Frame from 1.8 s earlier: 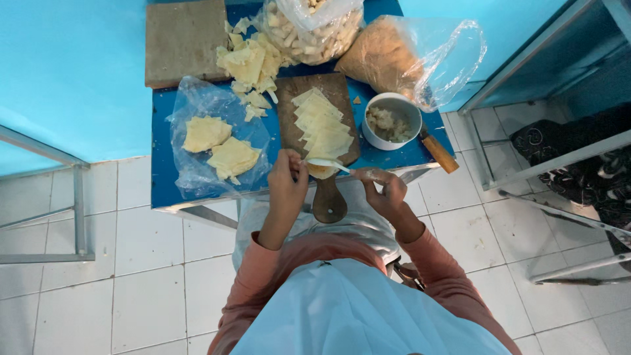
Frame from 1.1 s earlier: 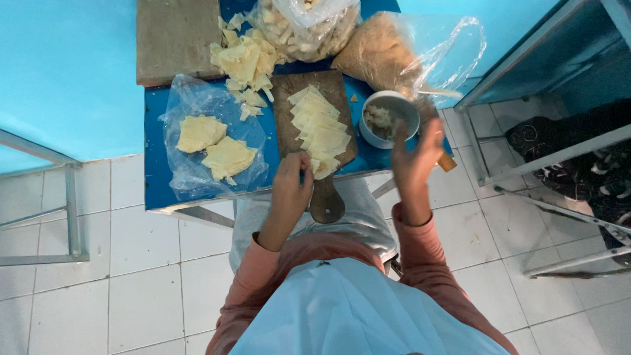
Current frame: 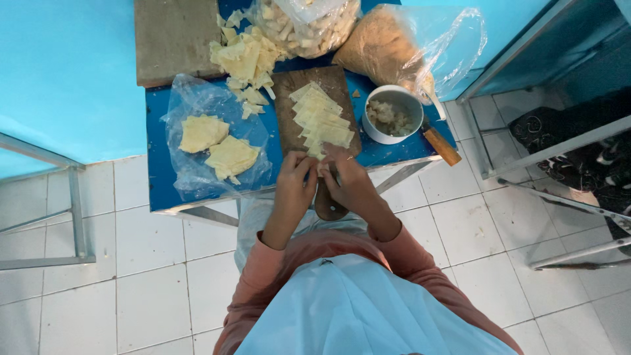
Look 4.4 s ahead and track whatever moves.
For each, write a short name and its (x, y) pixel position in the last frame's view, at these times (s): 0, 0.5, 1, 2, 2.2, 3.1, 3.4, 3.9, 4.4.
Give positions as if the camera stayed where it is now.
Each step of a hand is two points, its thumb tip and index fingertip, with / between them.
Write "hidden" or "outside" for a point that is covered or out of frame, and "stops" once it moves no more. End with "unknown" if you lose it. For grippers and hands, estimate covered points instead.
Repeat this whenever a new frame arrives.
thin yellow pastry wrapper: (318, 161) (321, 162) (320, 158) (319, 155) (318, 152) (321, 140) (322, 139) (345, 135) hidden
left hand: (314, 167)/(315, 161) (319, 173)/(317, 163) (313, 162)/(314, 159) (312, 156)/(314, 153) (311, 155)/(310, 151) (317, 146)/(310, 132) (318, 145)/(310, 134) (317, 149)/(310, 149) (315, 149)/(308, 150)
right hand: (324, 173)/(325, 145) (329, 166)/(329, 142) (327, 161)/(326, 147) (324, 159)/(320, 138) (325, 150)/(318, 134) (329, 137)/(332, 105) (331, 135)/(335, 104) (342, 124)/(341, 93) unknown

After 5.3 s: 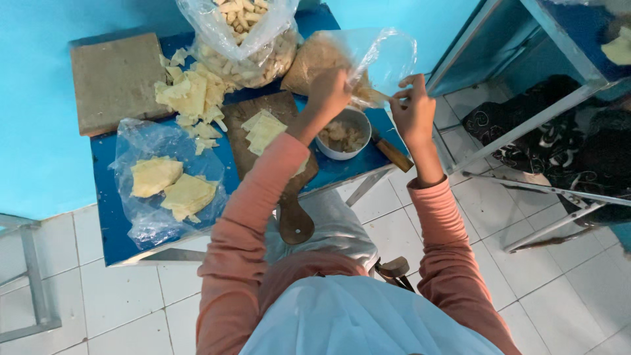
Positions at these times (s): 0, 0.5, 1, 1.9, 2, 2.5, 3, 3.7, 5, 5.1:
white plastic spoon: (380, 97) (356, 89) (357, 87) (355, 87) (357, 88) (378, 101) (307, 169) (312, 170) (356, 93) (356, 93)
clear plastic bag of brown filling: (340, 64) (328, 71) stops
thin yellow pastry wrapper: (289, 162) (289, 162) (289, 162) (289, 162) (289, 162) (291, 163) (287, 180) stops
left hand: (357, 77)/(352, 74) (300, 102)/(297, 105) (319, 105)/(312, 104) (282, 177)/(266, 171) (283, 176)/(269, 170) (281, 175)/(275, 172) (275, 185)/(270, 186) (276, 182)/(271, 180) (287, 190)/(285, 180) (287, 190)/(285, 179)
right hand: (388, 96)/(403, 81) (367, 89)/(370, 74) (361, 77)/(363, 66) (364, 77)/(367, 69) (370, 74)/(374, 68) (398, 95)/(413, 91) (326, 165)/(333, 161) (339, 176)/(346, 175) (297, 186)/(300, 166) (296, 189)/(299, 167)

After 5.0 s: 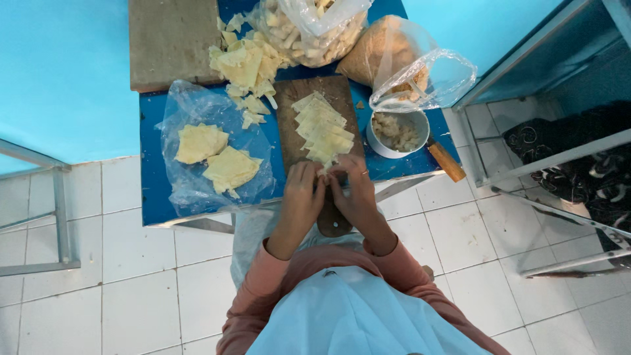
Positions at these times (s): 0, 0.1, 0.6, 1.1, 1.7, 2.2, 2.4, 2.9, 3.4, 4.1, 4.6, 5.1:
white plastic spoon: (413, 89) (413, 89) (413, 89) (413, 89) (413, 89) (413, 89) (413, 89) (413, 89) (413, 88) (412, 88) (408, 87) (431, 91)
thin yellow pastry wrapper: (324, 167) (325, 167) (326, 170) (325, 167) (322, 163) (319, 160) (319, 157) (327, 145) hidden hidden hidden hidden
left hand: (321, 178)/(321, 168) (321, 178)/(321, 167) (325, 184)/(323, 172) (317, 171)/(320, 167) (318, 171)/(319, 166) (314, 167)/(313, 158) (314, 160)/(313, 155) (313, 157)/(309, 142) (320, 160)/(308, 141) (311, 152)/(302, 141) (316, 155)/(299, 149) (317, 155)/(309, 143)
right hand: (331, 175)/(339, 156) (330, 178)/(339, 157) (334, 175)/(336, 150) (333, 170)/(332, 155) (330, 170)/(328, 154) (328, 165)/(322, 146) (328, 162)/(321, 145) (331, 144)/(339, 120) (367, 123)/(359, 81) (422, 95)/(426, 81) (418, 83)/(426, 69) (446, 92)/(452, 85)

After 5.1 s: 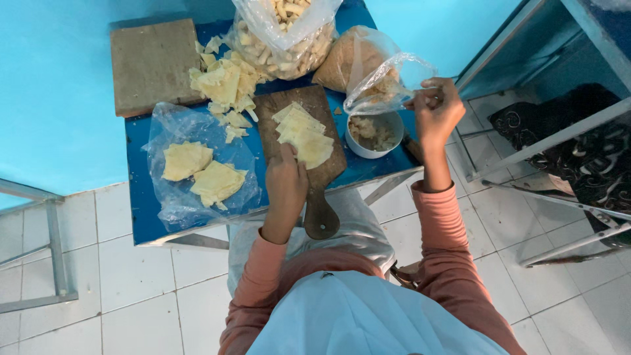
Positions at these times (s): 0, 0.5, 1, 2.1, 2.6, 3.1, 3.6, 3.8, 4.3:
white plastic spoon: (406, 93) (333, 162) (320, 167) (389, 93) stops
thin yellow pastry wrapper: (314, 150) (307, 170) (309, 172) (311, 170) (309, 170) (308, 170) (305, 168) (307, 166) (304, 163)
left hand: (303, 163)/(295, 152) (293, 174)/(286, 164) (294, 171)/(286, 164) (302, 175)/(300, 169) (304, 175)/(305, 168) (306, 178)/(305, 171) (304, 178)/(306, 172) stops
right hand: (420, 92)/(425, 86) (360, 158)/(364, 150) (352, 174)/(349, 172) (326, 171)/(329, 147) (318, 171)/(322, 150) (320, 183)/(313, 160) (317, 179)/(313, 158) (317, 174)/(313, 155) (316, 171)/(307, 149)

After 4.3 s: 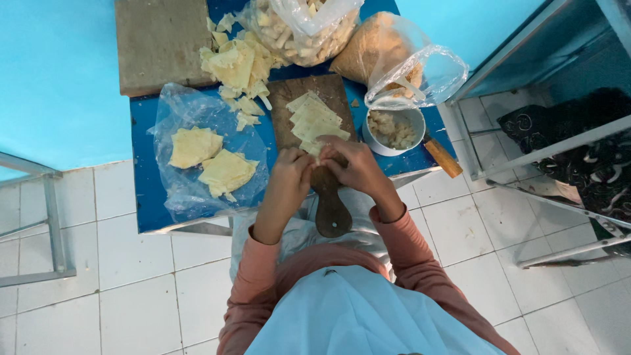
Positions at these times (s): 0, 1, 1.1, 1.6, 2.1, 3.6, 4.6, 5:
white plastic spoon: (409, 87) (409, 87) (409, 87) (409, 87) hidden (418, 86) (389, 123) (398, 85)
thin yellow pastry wrapper: (328, 131) (328, 131) (328, 131) (328, 131) (328, 131) (325, 139) (317, 157) (318, 157)
left hand: (312, 166)/(312, 161) (303, 148)/(304, 143) (301, 145)/(303, 136) (323, 156)/(310, 134) (314, 151)/(302, 136) (308, 146)/(301, 137) (304, 160)/(296, 152) (303, 160)/(296, 152)
right hand: (325, 163)/(318, 140) (320, 154)/(311, 132) (320, 151)/(313, 127) (332, 156)/(332, 124) (406, 41)/outside (443, 86)/(450, 74) (412, 144)/(410, 144) (419, 73)/(417, 70)

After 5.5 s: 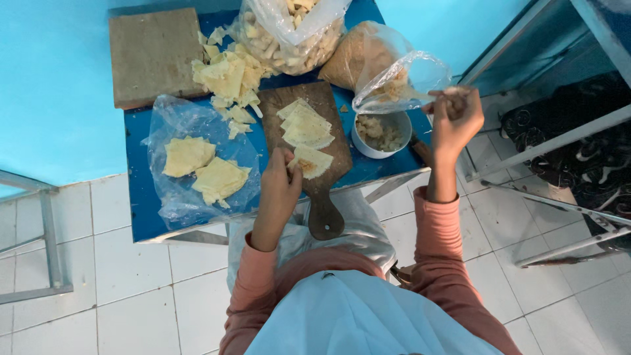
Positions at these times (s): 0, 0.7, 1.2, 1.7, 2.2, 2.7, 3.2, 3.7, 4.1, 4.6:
white plastic spoon: (412, 94) (328, 159) (383, 125) (400, 89) stops
left hand: (297, 164)/(290, 158) (297, 165)/(291, 159) (299, 164)/(292, 157) (294, 167)/(298, 158) (311, 167)/(309, 162) (310, 168)/(309, 162) (310, 175)/(308, 163) (304, 165)/(305, 161) (305, 166)/(304, 157) (307, 172)/(307, 165)
right hand: (441, 95)/(444, 93) (358, 165)/(358, 163) (414, 130)/(420, 127) (356, 151)/(363, 138) (330, 161)/(337, 141) (321, 172)/(320, 150) (322, 169)/(318, 144) (320, 163)/(314, 139) (320, 170)/(312, 151) (319, 171)/(310, 150)

